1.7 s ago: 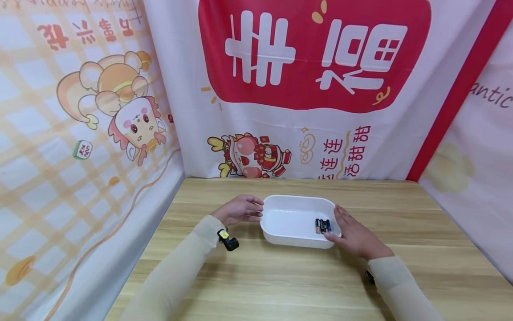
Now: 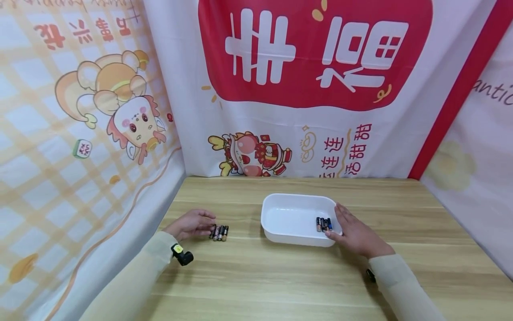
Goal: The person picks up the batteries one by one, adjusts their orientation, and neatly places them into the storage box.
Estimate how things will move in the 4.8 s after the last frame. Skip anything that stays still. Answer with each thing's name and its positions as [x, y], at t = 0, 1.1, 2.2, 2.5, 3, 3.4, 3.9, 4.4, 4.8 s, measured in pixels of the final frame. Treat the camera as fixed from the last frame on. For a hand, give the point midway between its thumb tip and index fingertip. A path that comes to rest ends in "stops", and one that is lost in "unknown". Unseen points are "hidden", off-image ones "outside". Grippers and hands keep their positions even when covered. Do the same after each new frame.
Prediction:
black AA battery: [212, 233] [212, 233] [212, 232] [211, 230] [212, 227] [218, 223] [228, 216] [242, 208] [255, 205]
left hand: [210, 219] [210, 227] [210, 230] [209, 229] [209, 225] [216, 219] [226, 211] [240, 204] [254, 201]

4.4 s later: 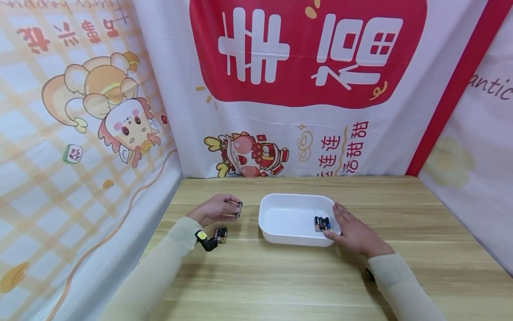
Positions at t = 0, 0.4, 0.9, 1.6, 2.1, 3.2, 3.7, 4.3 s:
black AA battery: [239, 210] [252, 206] [264, 203] [283, 202] [293, 205] [307, 215] [306, 219] [308, 221]
left hand: [237, 206] [250, 202] [263, 200] [281, 200] [292, 203] [305, 214] [303, 217] [305, 221]

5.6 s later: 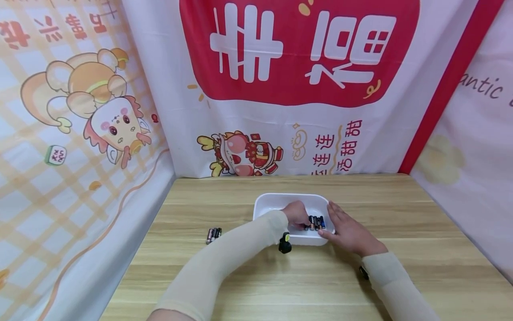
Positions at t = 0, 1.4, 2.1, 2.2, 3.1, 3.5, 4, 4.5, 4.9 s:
left hand: [302, 223] [280, 206] [249, 210] [245, 211] [215, 220] [208, 225] [204, 231] [205, 234] [205, 235]

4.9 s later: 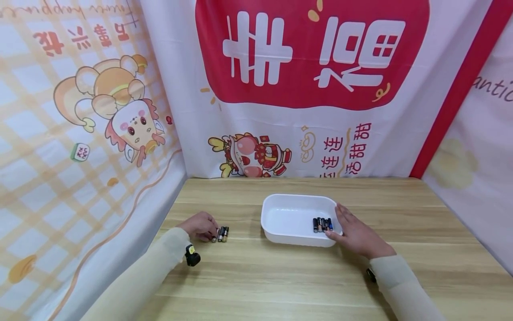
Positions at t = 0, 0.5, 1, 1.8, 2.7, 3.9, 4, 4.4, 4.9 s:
red and silver AA battery: [216, 234] [214, 233] [215, 232] [226, 220] [249, 205] [279, 201] [280, 201] [290, 202] [301, 206]
left hand: [214, 233] [212, 233] [214, 230] [224, 218] [248, 201] [276, 198] [278, 197] [288, 198] [298, 203]

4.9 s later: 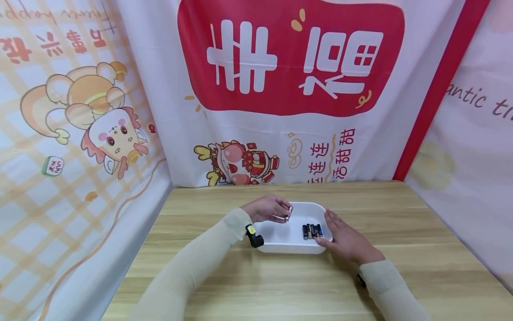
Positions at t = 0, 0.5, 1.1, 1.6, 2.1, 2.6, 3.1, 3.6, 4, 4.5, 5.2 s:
red and silver AA battery: [289, 213] [294, 217] [297, 222] [298, 226] stops
left hand: [287, 210] [292, 215] [295, 221] [296, 227] [296, 228] [296, 229] [295, 228] [282, 220] [267, 215] [252, 216] [231, 219]

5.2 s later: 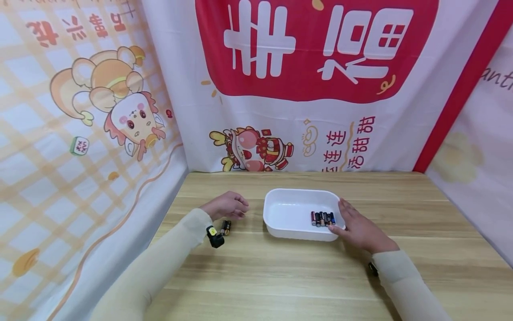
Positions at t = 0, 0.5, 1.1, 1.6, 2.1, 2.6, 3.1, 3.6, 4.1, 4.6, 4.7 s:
black and silver AA battery: [224, 227] [224, 227] [224, 227] [224, 227] [221, 228] [219, 227] [221, 221] [230, 212] [241, 210] [250, 208] [253, 207]
left hand: [244, 207] [230, 213] [219, 220] [220, 225] [219, 226] [218, 226] [220, 220] [228, 210] [238, 207] [248, 204] [250, 204]

